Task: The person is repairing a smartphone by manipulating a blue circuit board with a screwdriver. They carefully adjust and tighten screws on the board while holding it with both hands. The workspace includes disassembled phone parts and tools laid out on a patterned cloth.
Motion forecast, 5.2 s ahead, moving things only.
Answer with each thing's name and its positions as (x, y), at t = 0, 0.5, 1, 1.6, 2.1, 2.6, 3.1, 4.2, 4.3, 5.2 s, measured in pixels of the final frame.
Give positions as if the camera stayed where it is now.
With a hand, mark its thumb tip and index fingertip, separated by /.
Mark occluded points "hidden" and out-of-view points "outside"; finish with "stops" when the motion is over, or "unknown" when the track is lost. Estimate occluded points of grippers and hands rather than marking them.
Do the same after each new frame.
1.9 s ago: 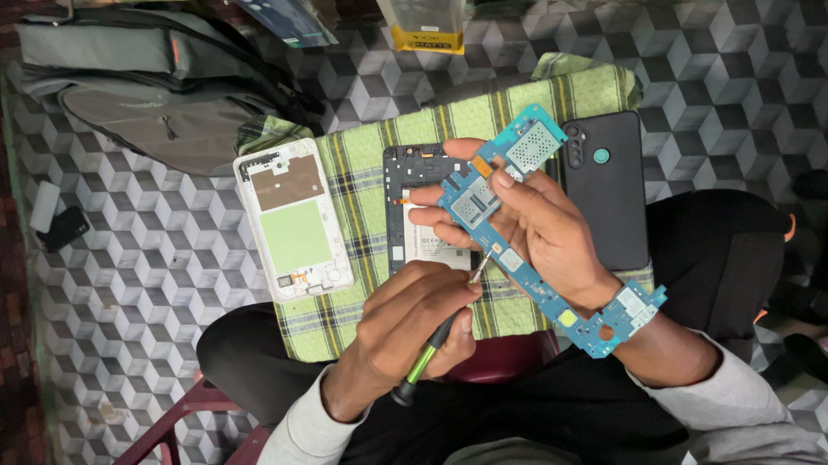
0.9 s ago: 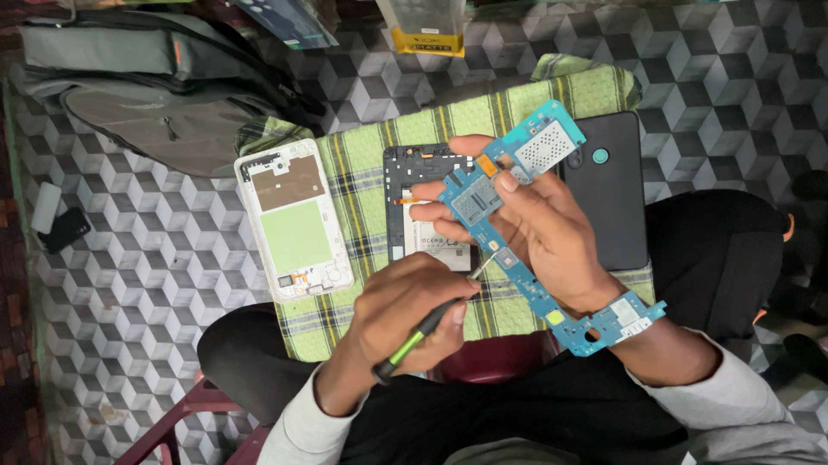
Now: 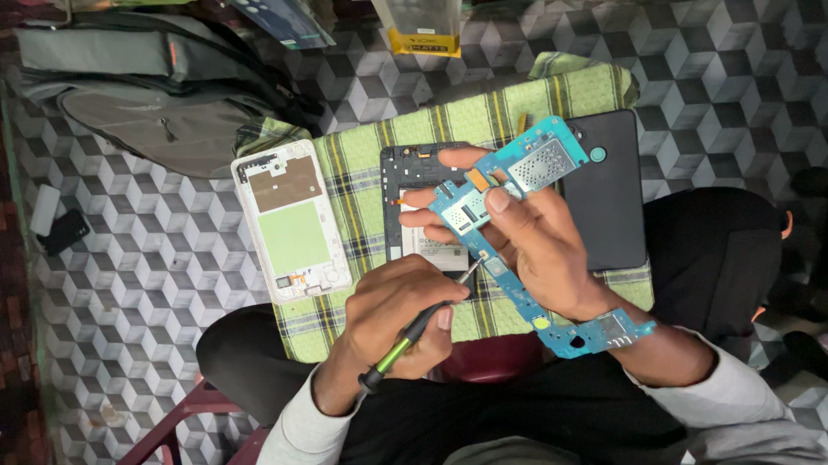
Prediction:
green and black screwdriver: (418, 327) (419, 329) (423, 333) (410, 325) (413, 325) (410, 324) (411, 317) (388, 301) (378, 292) (388, 304)
left hand: (450, 301)/(457, 288) (448, 301)/(456, 288) (452, 307)/(458, 297) (441, 289)/(450, 279) (443, 291)/(452, 281) (440, 287)/(445, 280) (445, 284)/(452, 272) (421, 267)/(416, 251) (404, 262)/(401, 239) (415, 270)/(412, 258)
right hand: (497, 186)/(447, 154) (496, 187)/(447, 156) (500, 185)/(447, 155) (496, 189)/(443, 158) (493, 191)/(441, 161) (494, 190)/(441, 162) (495, 173)/(444, 151) (481, 197)/(437, 177) (483, 200)/(435, 178) (491, 190)/(446, 162)

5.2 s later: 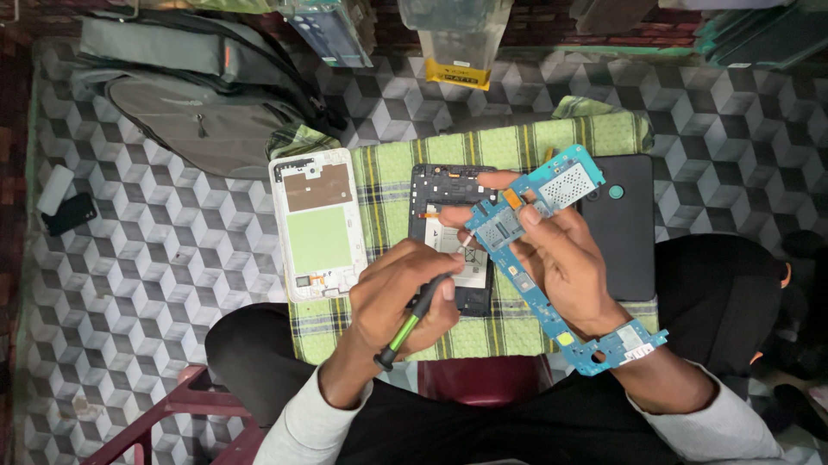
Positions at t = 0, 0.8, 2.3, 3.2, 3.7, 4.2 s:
blue circuit board: (523, 280) (531, 266) (527, 253) (536, 250) (536, 261) (537, 265)
green and black screwdriver: (423, 302) (462, 323) (477, 323) (498, 336) (469, 339) (470, 335)
left hand: (450, 273)/(450, 261) (491, 310)/(497, 287) (500, 306)/(511, 285) (511, 307)/(523, 282) (498, 322)/(504, 307) (498, 314)/(504, 300)
right hand: (529, 206)/(485, 179) (549, 187)/(506, 155) (548, 178)/(514, 163) (570, 176)/(539, 155) (549, 182)/(508, 164) (553, 187)/(501, 171)

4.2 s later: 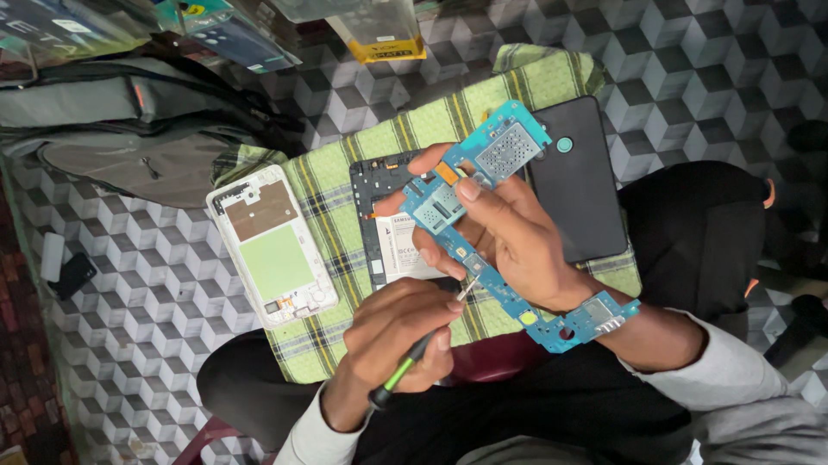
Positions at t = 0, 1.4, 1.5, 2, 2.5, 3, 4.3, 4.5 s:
green and black screwdriver: (422, 345) (441, 352) (430, 348) (437, 358) (426, 349) (408, 363) (450, 368) (452, 366)
left hand: (450, 316)/(451, 302) (467, 325)/(471, 312) (461, 322)/(464, 311) (464, 328)/(472, 317) (450, 322)/(455, 316) (438, 335)/(446, 323) (473, 336)/(483, 324) (472, 333)/(484, 324)

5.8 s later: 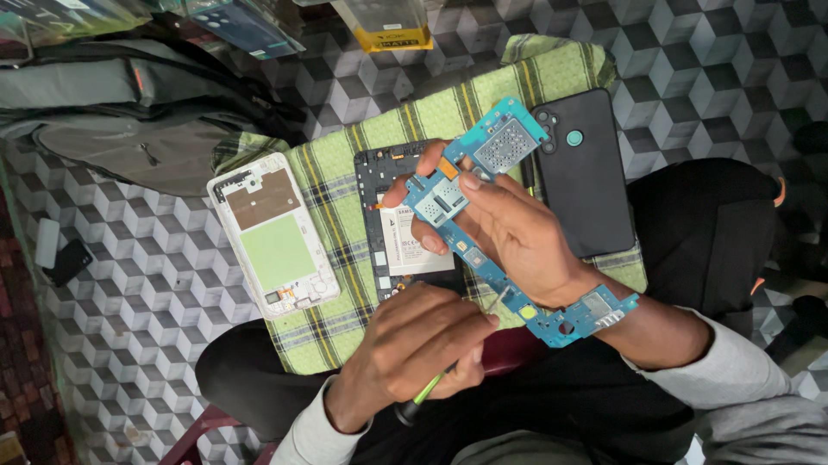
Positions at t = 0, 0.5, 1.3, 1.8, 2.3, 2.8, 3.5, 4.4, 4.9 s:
blue circuit board: (475, 257) (474, 257) (474, 258) (474, 258) (476, 255) (475, 252) (478, 245) (494, 229) (492, 229)
green and black screwdriver: (452, 362) (455, 363) (452, 368) (431, 358) (451, 365) (462, 366) (459, 371) (420, 362) (450, 360)
left hand: (475, 332)/(487, 319) (482, 334)/(489, 325) (473, 337)/(486, 327) (461, 327)/(470, 316) (475, 340)/(486, 333) (487, 335)/(498, 327) (483, 337)/(489, 331) (444, 323)/(454, 317) (489, 350)/(492, 329)
right hand: (469, 170)/(420, 170) (468, 172)/(419, 171) (470, 172)/(417, 168) (470, 170)/(420, 170) (474, 165)/(424, 162) (475, 164)/(422, 160) (480, 155)/(428, 155) (515, 139)/(472, 122) (519, 139)/(478, 120)

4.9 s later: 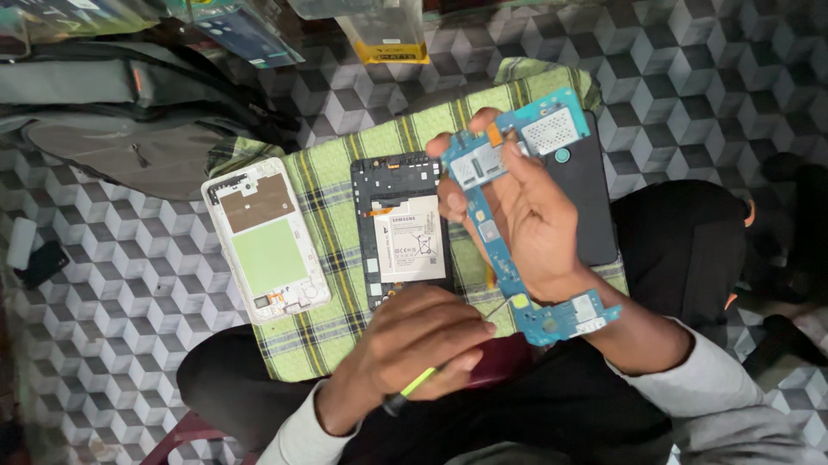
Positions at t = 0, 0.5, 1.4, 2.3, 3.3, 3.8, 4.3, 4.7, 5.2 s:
blue circuit board: (489, 231) (486, 186) (496, 184) (530, 195) (567, 234) (534, 198) (485, 163) (488, 171) (484, 175)
green and black screwdriver: (446, 358) (401, 290) (353, 346) (389, 348) (392, 346) (384, 352) (385, 359) stops
left hand: (484, 348)/(487, 328) (456, 288)/(436, 259) (392, 308)/(369, 285) (423, 309)/(409, 306) (420, 311)/(406, 306) (416, 317)/(402, 310) (417, 323)/(404, 316) stops
right hand: (516, 147)/(478, 128) (567, 146)/(576, 89) (474, 213)/(463, 208) (478, 233)/(468, 220) (457, 249)/(453, 232) (470, 236)/(460, 225) (475, 217)/(456, 216) (477, 220)/(455, 221) (471, 225)/(454, 226)

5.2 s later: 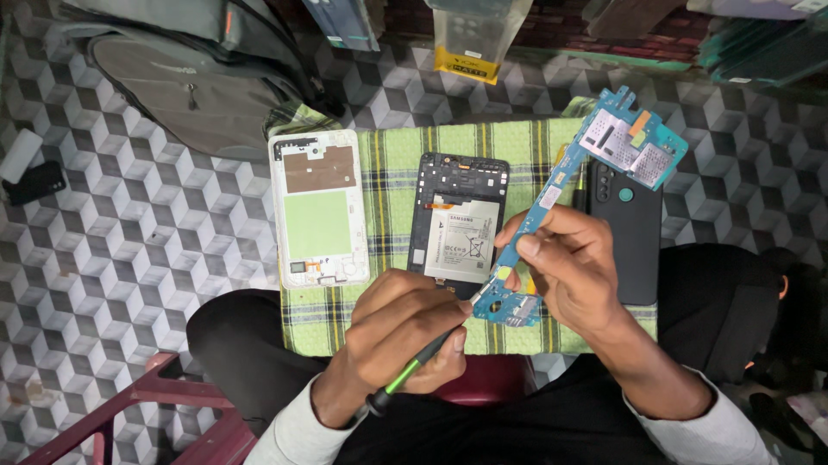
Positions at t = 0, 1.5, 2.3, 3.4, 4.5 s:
blue circuit board: (550, 196) (548, 185) (558, 171) (570, 191) (580, 206)
green and black screwdriver: (428, 350) (407, 306) (414, 326) (437, 321) (418, 322)
left hand: (462, 318)/(459, 311) (448, 302)/(451, 281) (454, 311)/(450, 289) (473, 302)/(475, 289) (453, 300)/(456, 285)
right hand: (528, 240)/(505, 238) (527, 233)/(503, 227) (529, 208)/(511, 185) (520, 229)/(526, 186) (546, 237)/(521, 212)

